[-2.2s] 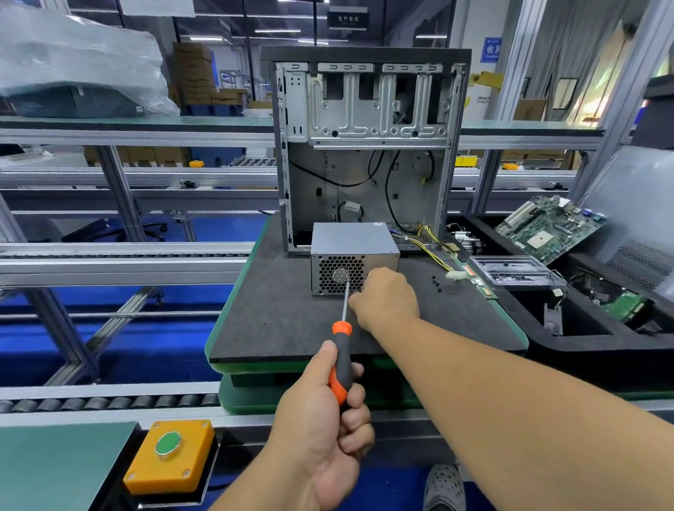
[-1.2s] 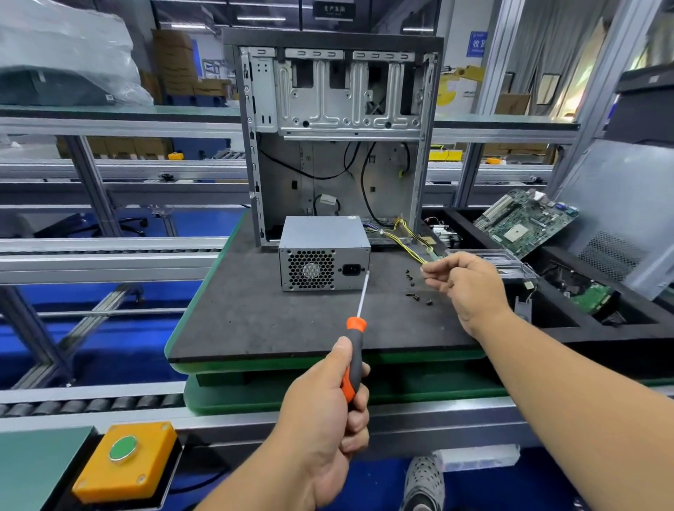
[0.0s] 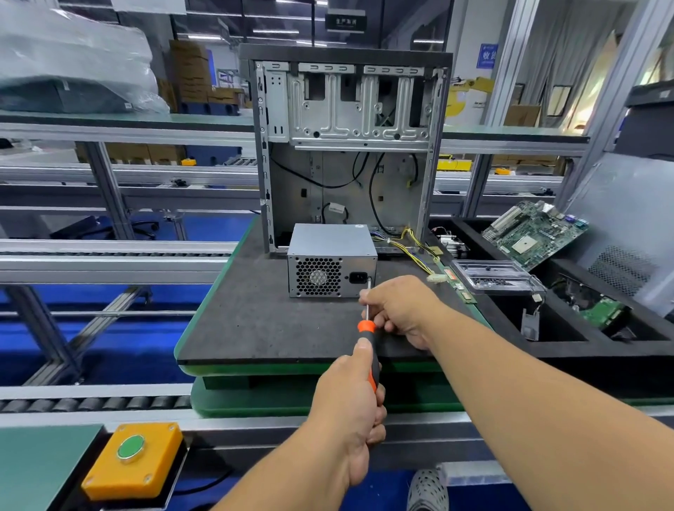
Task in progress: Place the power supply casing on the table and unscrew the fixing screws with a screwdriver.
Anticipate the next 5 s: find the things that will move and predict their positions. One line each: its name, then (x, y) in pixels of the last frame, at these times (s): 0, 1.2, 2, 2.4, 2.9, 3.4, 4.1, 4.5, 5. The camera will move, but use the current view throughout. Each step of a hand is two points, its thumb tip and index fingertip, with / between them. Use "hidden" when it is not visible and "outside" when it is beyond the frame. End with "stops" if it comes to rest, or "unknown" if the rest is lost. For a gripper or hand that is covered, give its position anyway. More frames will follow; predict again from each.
orange and black screwdriver: (366, 331) (374, 326) (369, 323) (370, 322) (369, 322) (370, 323) (367, 334) (372, 336) (341, 325)
left hand: (364, 339)/(379, 368) (350, 329)/(410, 353) (367, 322)/(400, 356) (394, 322)/(393, 353) (394, 324)/(399, 357) (390, 324)/(398, 360) (371, 352)/(383, 371) (370, 356)/(378, 373) (341, 345)/(348, 356)
right hand: (362, 295)/(363, 306) (357, 291)/(367, 301) (357, 285)/(365, 302) (350, 288)/(369, 301) (353, 290)/(372, 300) (352, 291)/(372, 300) (369, 279)/(364, 304) (379, 278)/(376, 286) (346, 288)/(329, 295)

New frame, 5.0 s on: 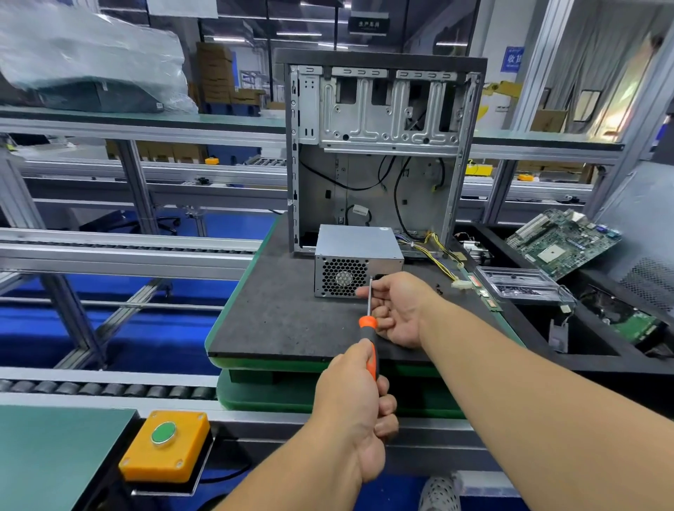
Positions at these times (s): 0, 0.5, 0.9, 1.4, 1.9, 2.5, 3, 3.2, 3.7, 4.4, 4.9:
orange and black screwdriver: (369, 327) (371, 326) (373, 323) (370, 320) (371, 321) (373, 321) (374, 321) (379, 328) (373, 324) (396, 330) (395, 295)
small black screw: (371, 279) (371, 279) (372, 281) (372, 279) (372, 280) (371, 281) (372, 280) (372, 281) (372, 282) (411, 271) hidden
left hand: (369, 346)/(375, 357) (381, 343)/(378, 363) (362, 344)/(405, 352) (356, 323)/(402, 349) (356, 325)/(404, 353) (354, 329)/(413, 356) (358, 326)/(419, 355) (367, 322)/(405, 362) (360, 327)/(407, 360) (393, 347)/(395, 365) (390, 315)/(390, 330)
right hand: (371, 291)/(354, 296) (372, 294)/(359, 297) (371, 289)/(359, 298) (368, 285)/(362, 297) (368, 287)/(363, 297) (370, 291)/(363, 299) (367, 288)/(365, 299) (362, 291)/(371, 300) (367, 291)/(368, 300) (413, 265)/(407, 274) (434, 276)/(438, 277)

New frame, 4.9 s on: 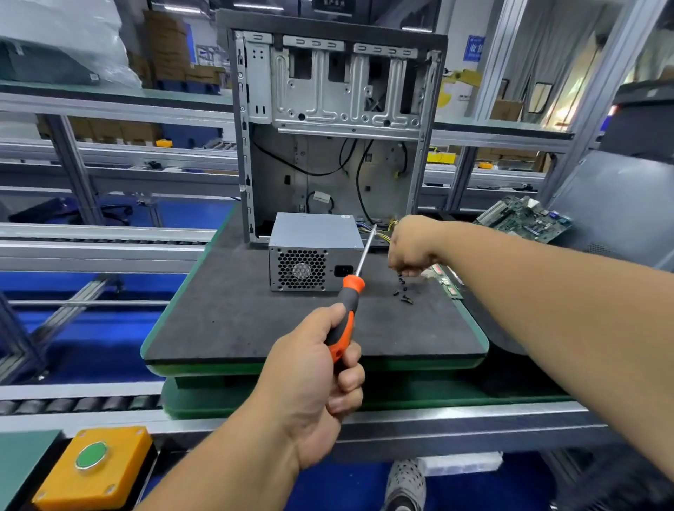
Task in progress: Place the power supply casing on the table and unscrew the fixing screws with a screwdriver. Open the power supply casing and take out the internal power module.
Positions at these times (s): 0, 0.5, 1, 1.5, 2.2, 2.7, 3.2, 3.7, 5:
orange and black screwdriver: (352, 289) (329, 274) (251, 223) (236, 223) (215, 131) (314, 254) (265, 243) (226, 209) (249, 239)
power supply body with vent grille: (315, 263) (315, 263) (315, 263) (315, 263) (315, 263) (308, 272) (269, 259) (249, 228) (257, 258)
grey U-shaped metal cover: (316, 230) (316, 230) (316, 230) (305, 232) (328, 149) (430, 176) (399, 200) (389, 218) (384, 215)
left hand: (347, 310)/(347, 327) (319, 296)/(323, 310) (272, 262)/(260, 251) (270, 225)/(267, 237) (265, 152)/(265, 161) (307, 263)/(297, 268) (269, 258)/(264, 264) (243, 223)/(237, 233) (254, 250)/(244, 258)
right hand: (396, 265)/(400, 266) (390, 262)/(391, 265) (379, 220)/(369, 218) (331, 237)/(328, 244) (366, 143)/(366, 143) (454, 222)/(427, 155) (431, 247)/(393, 175) (431, 256)/(389, 196) (421, 254)/(398, 180)

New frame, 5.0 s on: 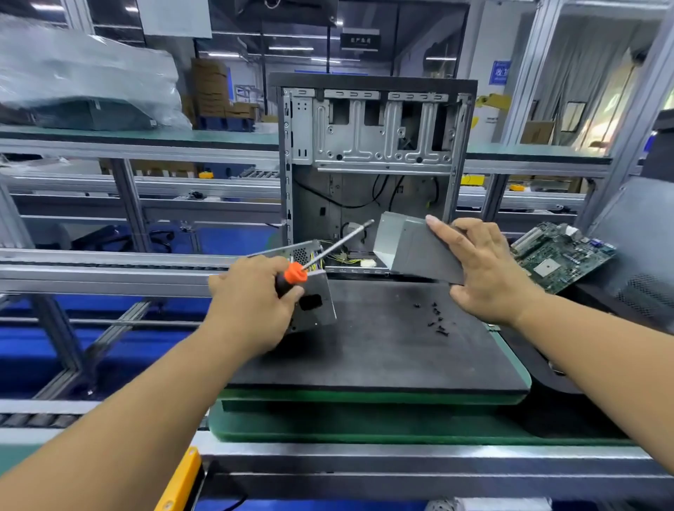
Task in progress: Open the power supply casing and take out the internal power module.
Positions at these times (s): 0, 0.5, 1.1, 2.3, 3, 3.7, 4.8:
orange and black screwdriver: (295, 274) (325, 300) (384, 315) (341, 313) (233, 271) (335, 287) (317, 313)
power supply body with vent grille: (304, 293) (327, 308) (300, 300) (297, 303) (300, 305) (316, 293) (323, 305)
grey U-shaped metal cover: (419, 249) (463, 267) (501, 297) (487, 300) stops
left hand: (299, 283)/(291, 291) (324, 304)/(320, 301) (376, 324)/(384, 298) (334, 329)/(338, 335) (248, 293)/(255, 286) (345, 316)/(353, 303) (356, 346)/(327, 327)
right hand: (455, 286)/(432, 216) (497, 306)/(483, 232) (549, 341)/(513, 280) (353, 374)/(339, 315) (333, 324)/(345, 308) (376, 277)/(379, 259) (362, 318)/(378, 298)

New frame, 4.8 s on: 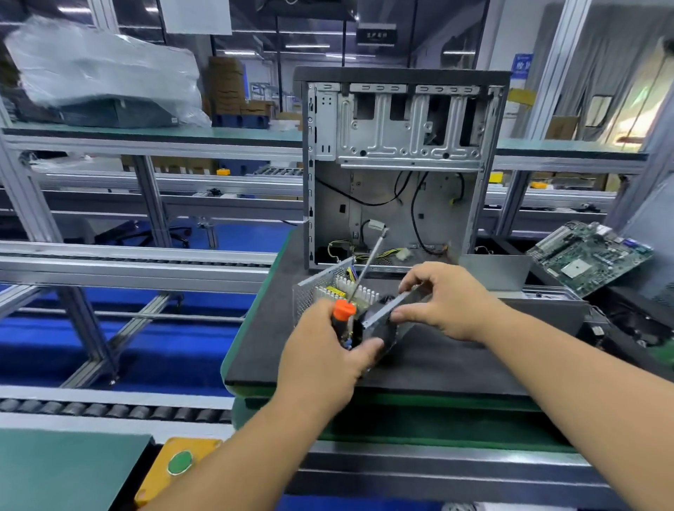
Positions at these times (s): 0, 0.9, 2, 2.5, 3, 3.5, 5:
orange and black screwdriver: (343, 311) (327, 238) (333, 246) (248, 258) (261, 284) (275, 285) (278, 281)
power supply body with vent grille: (350, 302) (347, 304) (349, 306) (333, 305) (331, 306) (339, 307) (339, 310)
black cooling fan: hidden hidden hidden (308, 310) (306, 303) (320, 299) (318, 298)
left hand: (384, 345)/(353, 325) (336, 263)/(333, 267) (341, 274)/(337, 273) (272, 273)/(278, 270) (280, 301)/(278, 272) (292, 288)/(290, 276) (289, 278)/(290, 294)
right hand: (388, 316)/(404, 297) (373, 317)/(372, 316) (369, 299)/(374, 305) (342, 269)/(344, 269) (321, 283)/(328, 283) (328, 275)/(337, 280) (309, 274)/(322, 281)

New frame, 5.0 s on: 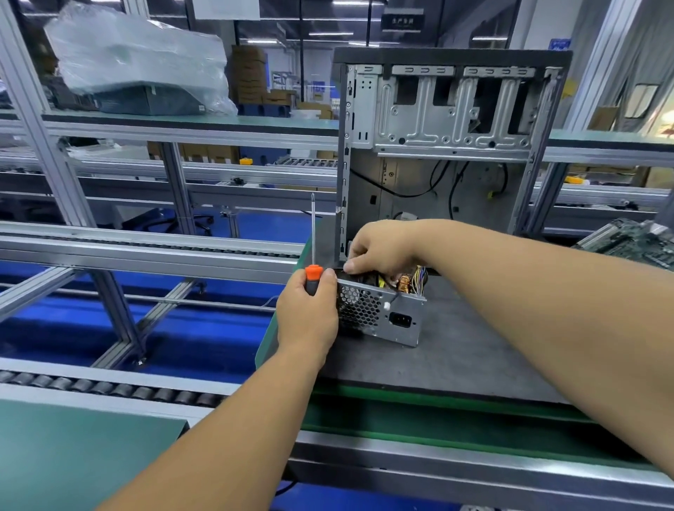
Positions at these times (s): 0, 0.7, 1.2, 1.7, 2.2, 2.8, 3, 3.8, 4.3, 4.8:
orange and black screwdriver: (314, 273) (315, 274) (316, 276) (327, 281) (366, 301) (450, 310) (401, 239) (417, 207) (426, 228) (426, 234)
power supply body with vent grille: (377, 305) (380, 296) (383, 296) (391, 299) (392, 293) (396, 295) (404, 305) stops
black cooling fan: (355, 292) (457, 195) (557, 284) (552, 297) (552, 297) (552, 297) (552, 297) hidden hidden hidden
left hand: (325, 270)/(325, 286) (328, 269)/(326, 288) (333, 271)/(330, 290) (370, 289)/(345, 280) (393, 303)/(375, 310) (475, 324)/(469, 339) (399, 256)/(397, 269) (426, 193)/(414, 167) (451, 194)/(424, 181) (390, 223)/(398, 216)
right hand: (345, 266)/(358, 274) (470, 198)/(481, 193) (578, 305)/(593, 292) (527, 252)/(547, 275) (430, 304)/(442, 286) (433, 302)/(428, 269) (436, 297)/(434, 266) (467, 225)/(466, 207) (417, 219)/(428, 163) (418, 224)/(426, 173)

